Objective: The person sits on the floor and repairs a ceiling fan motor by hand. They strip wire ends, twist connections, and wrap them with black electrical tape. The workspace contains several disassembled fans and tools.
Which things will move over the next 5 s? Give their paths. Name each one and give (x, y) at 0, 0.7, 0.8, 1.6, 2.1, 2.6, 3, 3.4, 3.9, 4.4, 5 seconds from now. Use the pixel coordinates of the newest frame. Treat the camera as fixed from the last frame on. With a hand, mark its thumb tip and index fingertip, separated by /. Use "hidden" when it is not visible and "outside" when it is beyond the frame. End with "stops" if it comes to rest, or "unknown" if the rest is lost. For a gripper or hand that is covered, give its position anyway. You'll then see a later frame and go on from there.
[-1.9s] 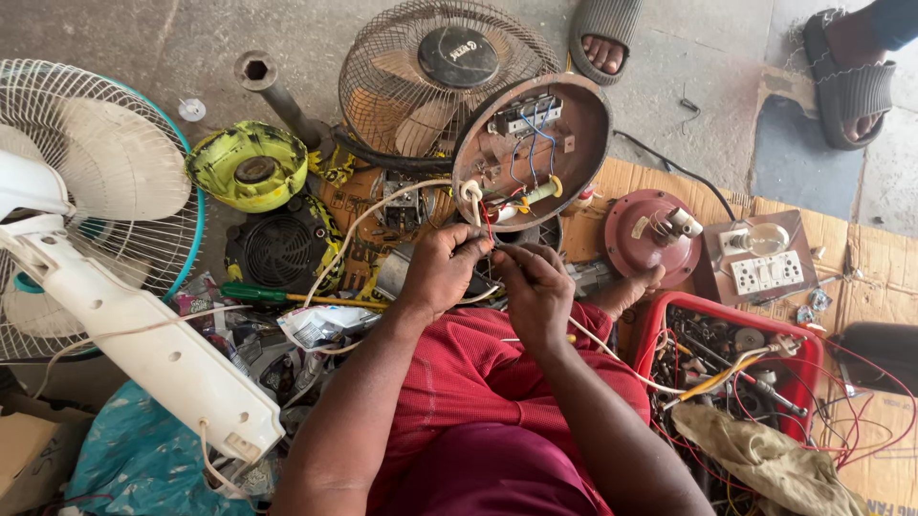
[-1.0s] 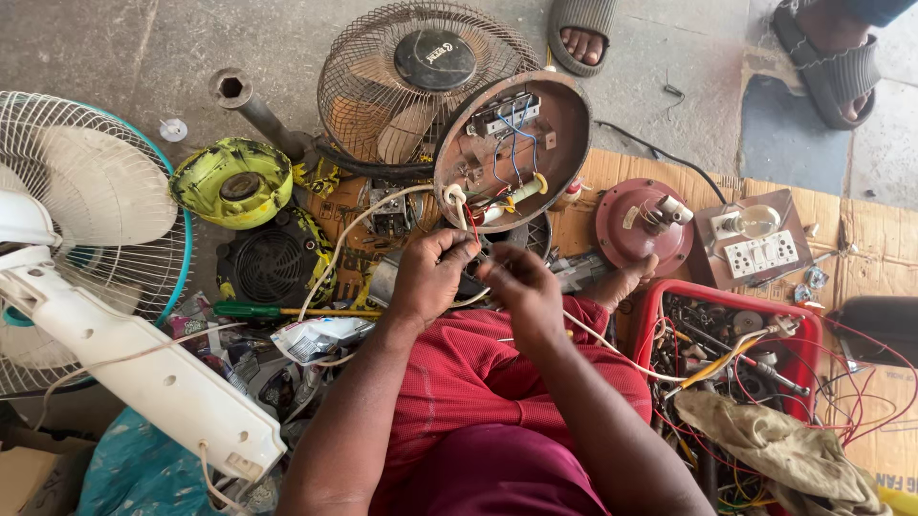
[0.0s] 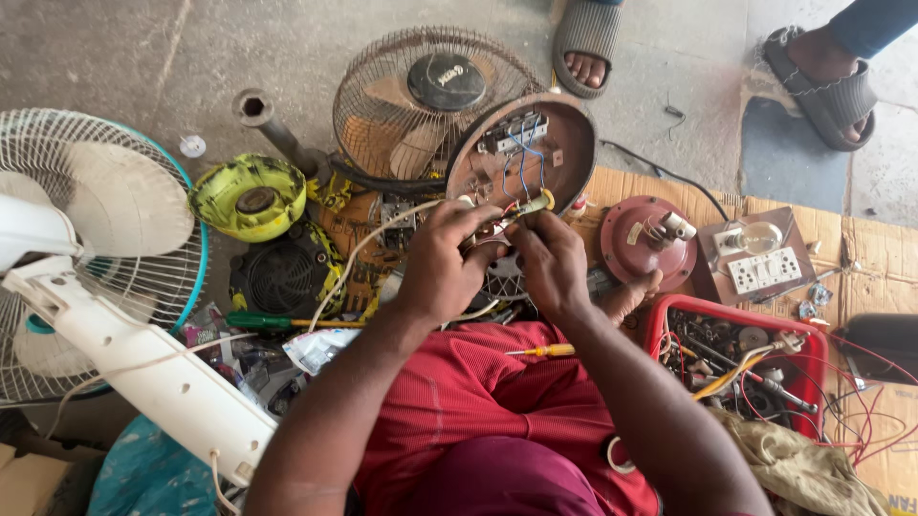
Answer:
black electrical tape roll: (620, 454) (620, 454) (620, 454) (620, 454) (620, 454) (620, 454) (620, 454) (620, 454) (620, 454) (620, 454) (647, 367)
white power cord with wire ends: (485, 234) (481, 228) (478, 227) (495, 204) (497, 219) (498, 212) (503, 215) (500, 208) (507, 210) (498, 221) (488, 212)
left hand: (503, 243)/(497, 210) (476, 248)/(482, 235) (477, 244)/(483, 231) (503, 210)/(498, 185) (494, 210)/(494, 206) (502, 210)/(498, 208) (501, 207)/(500, 206) (428, 203)/(434, 208) (513, 206)/(514, 189) (503, 204)/(499, 201) (491, 188)/(497, 186)
right hand: (517, 231)/(515, 238) (503, 232)/(495, 247) (511, 220)/(506, 245) (510, 201)/(509, 193) (532, 202)/(515, 202) (514, 206)/(508, 200) (520, 195)/(511, 200) (532, 189)/(526, 191) (523, 196)/(517, 196) (623, 300)/(623, 296) (653, 394)/(656, 379)

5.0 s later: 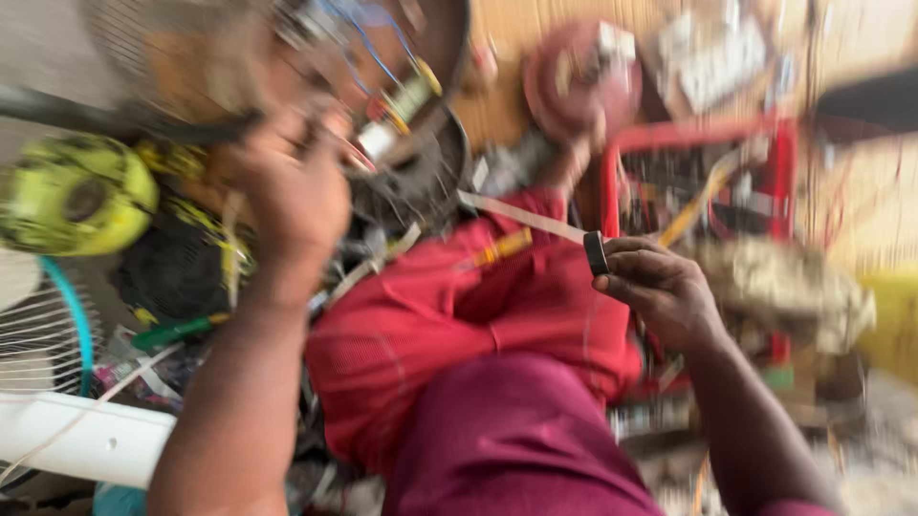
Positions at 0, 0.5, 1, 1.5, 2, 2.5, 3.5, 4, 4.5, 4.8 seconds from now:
black electrical tape roll: (595, 255) (406, 83) (380, 130) (379, 116) (378, 147) (372, 105) (371, 109) (389, 139) (373, 140) (388, 116)
white power cord with wire ends: (344, 146) (376, 135) (367, 148) (363, 138) (360, 139) (373, 152) (370, 153) (368, 147) (365, 153) (357, 156)
left hand: (334, 114)/(341, 108) (369, 133)/(370, 114) (356, 137)/(337, 111) (358, 135)/(355, 111) (353, 126)/(355, 123) (374, 149)/(373, 148) (366, 144)/(376, 129) (352, 134)/(346, 135) (355, 137)/(360, 146) (351, 147)/(357, 149)
right hand: (603, 286)/(604, 268) (411, 115)/(404, 88) (382, 140)/(375, 137) (393, 146)/(378, 127) (389, 162)/(384, 150) (402, 146)/(383, 16) (387, 145)/(374, 65) (397, 164)/(388, 96) (416, 169)/(387, 98) (411, 148)/(404, 90)

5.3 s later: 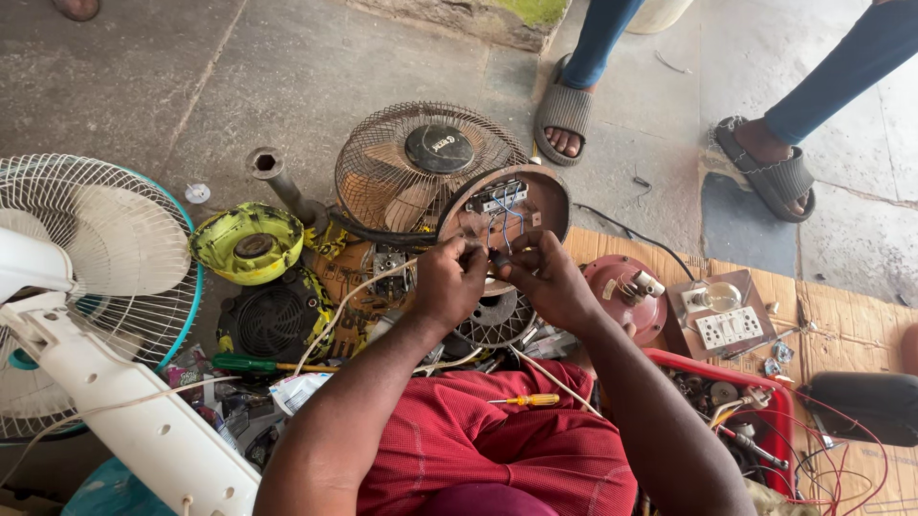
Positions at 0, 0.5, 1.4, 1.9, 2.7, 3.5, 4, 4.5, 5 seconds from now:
black electrical tape roll: (499, 262) (498, 239) (502, 256) (499, 251) (502, 235) (496, 250) (521, 337) (545, 422) (579, 312)
left hand: (483, 249)/(485, 253) (483, 258)/(486, 254) (482, 251)/(487, 249) (487, 252)/(489, 241) (488, 238)/(491, 225) (487, 239)/(486, 241) (483, 237)/(482, 234) (493, 239)/(482, 238) (501, 239)/(485, 246)
right hand: (505, 271)/(513, 248) (509, 271)/(521, 234) (509, 278)/(521, 245) (511, 270)/(513, 249) (499, 250)/(498, 217) (486, 254)/(483, 250) (535, 464)/(526, 465) (565, 407)/(538, 393) (574, 324)/(576, 320)

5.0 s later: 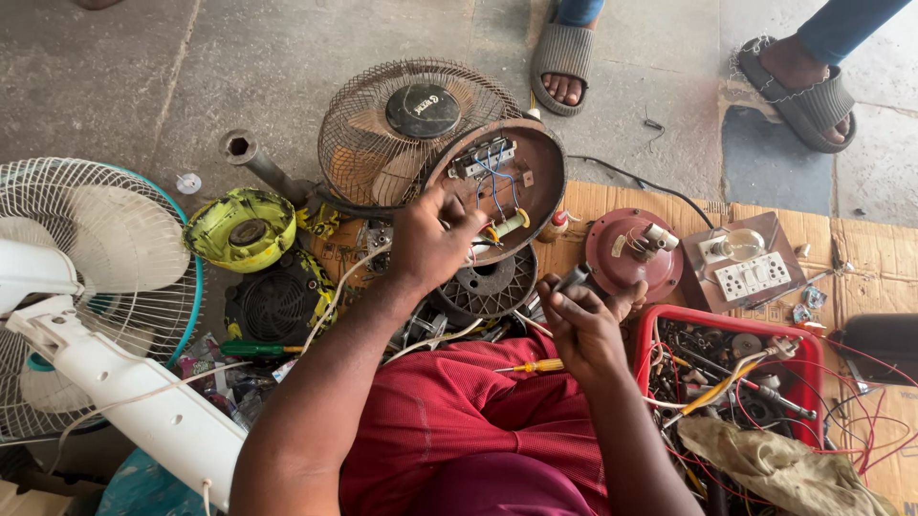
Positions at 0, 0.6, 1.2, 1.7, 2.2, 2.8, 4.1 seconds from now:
black electrical tape roll: (571, 281) (563, 256) (541, 223) (522, 200) (517, 201) (515, 200) (494, 227)
white power cord with wire ends: (462, 222) (469, 223) (480, 232) (478, 232) (474, 235) (470, 236) (466, 233)
left hand: (479, 213)/(462, 222) (487, 248)/(488, 235) (494, 246)/(493, 208) (479, 237)/(478, 222) (472, 240)/(470, 234) (472, 233)/(472, 229) (467, 237)/(467, 200)
right hand: (566, 294)/(569, 290) (564, 266)/(560, 263) (502, 248)/(514, 238) (502, 218)/(515, 214) (493, 214)/(508, 215) (493, 229)/(494, 220) (503, 251)/(493, 235)

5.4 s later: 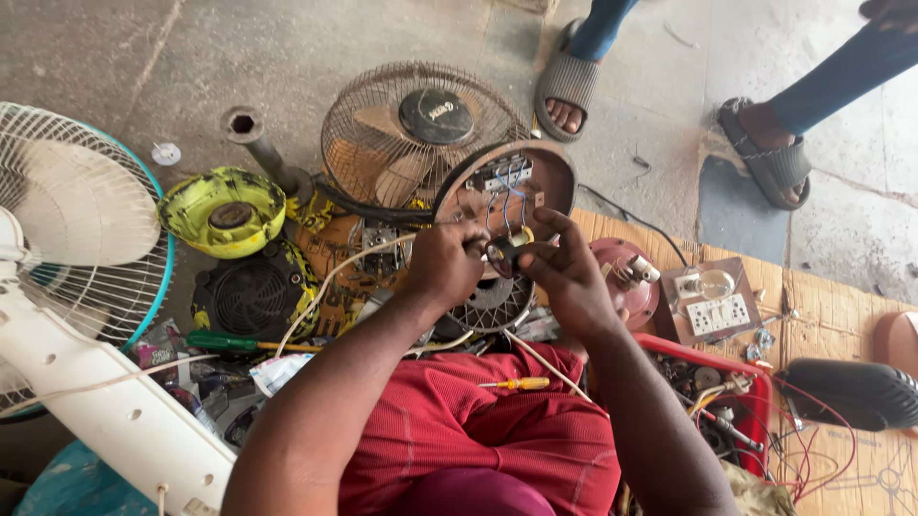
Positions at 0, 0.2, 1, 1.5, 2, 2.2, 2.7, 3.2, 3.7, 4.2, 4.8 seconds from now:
black electrical tape roll: (503, 255) (502, 224) (505, 258) (500, 228) (504, 250) (504, 250) (499, 231) (509, 249) (507, 223) (509, 221) (499, 237)
left hand: (479, 245)/(486, 243) (476, 257)/(481, 259) (481, 236)/(481, 238) (483, 248)/(483, 245) (487, 235)/(485, 237) (487, 234)/(483, 233) (487, 248)/(489, 244) (492, 235)/(489, 235) (493, 247)/(498, 243) (493, 245)/(498, 240) (487, 238)/(492, 223)
right hand: (527, 259)/(522, 232) (522, 255)/(531, 197) (508, 284)/(525, 238) (506, 256)/(520, 204) (513, 267)/(520, 235) (512, 268)/(521, 235) (514, 257)/(522, 219) (517, 265)/(526, 239) (521, 252)/(530, 213) (512, 240)/(527, 208) (512, 261)/(507, 234)

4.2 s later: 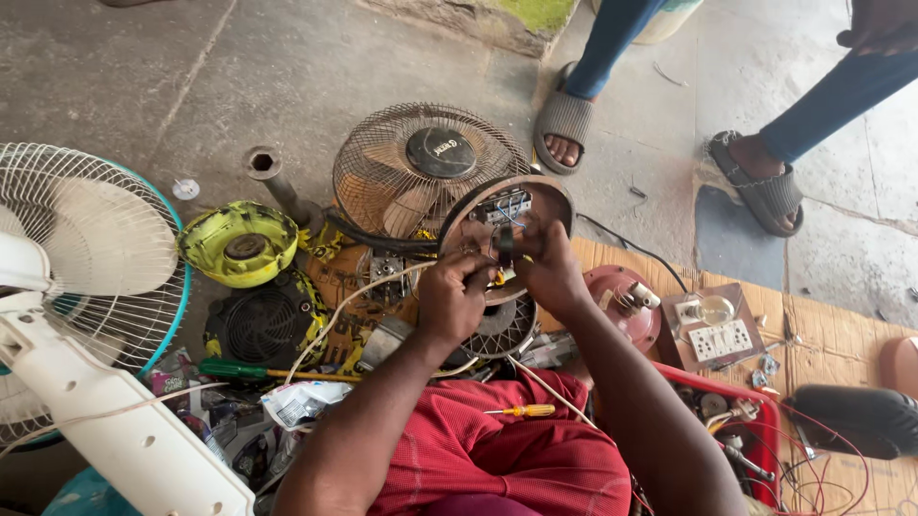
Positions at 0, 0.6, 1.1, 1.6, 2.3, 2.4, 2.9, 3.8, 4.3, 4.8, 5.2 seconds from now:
black electrical tape roll: (506, 245) (497, 261) (497, 258) (506, 261) (531, 354) (534, 367) (550, 430) (574, 452) (573, 442) (545, 291) (519, 243)
white power cord with wire ends: (488, 269) (481, 267) (471, 255) (483, 258) (468, 253) (468, 252) (472, 272) (479, 248) (471, 276) (478, 266) (482, 266)
left hand: (491, 268)/(496, 263) (486, 261)/(489, 246) (469, 253)/(476, 235) (487, 255)/(485, 246) (461, 249)/(469, 247) (470, 248)/(474, 251) (491, 263)/(489, 248) (503, 244)/(492, 241) (463, 275)/(461, 268) (487, 277)/(473, 247) (483, 272)/(488, 261)
right hand: (510, 263)/(523, 232) (510, 283)/(504, 257) (485, 275)/(483, 244) (487, 272)/(488, 245) (488, 258)/(490, 256) (494, 268)/(491, 263) (554, 414)/(537, 412) (587, 432)/(574, 423) (600, 431)/(574, 415) (546, 304)/(541, 294) (490, 258)/(498, 251)

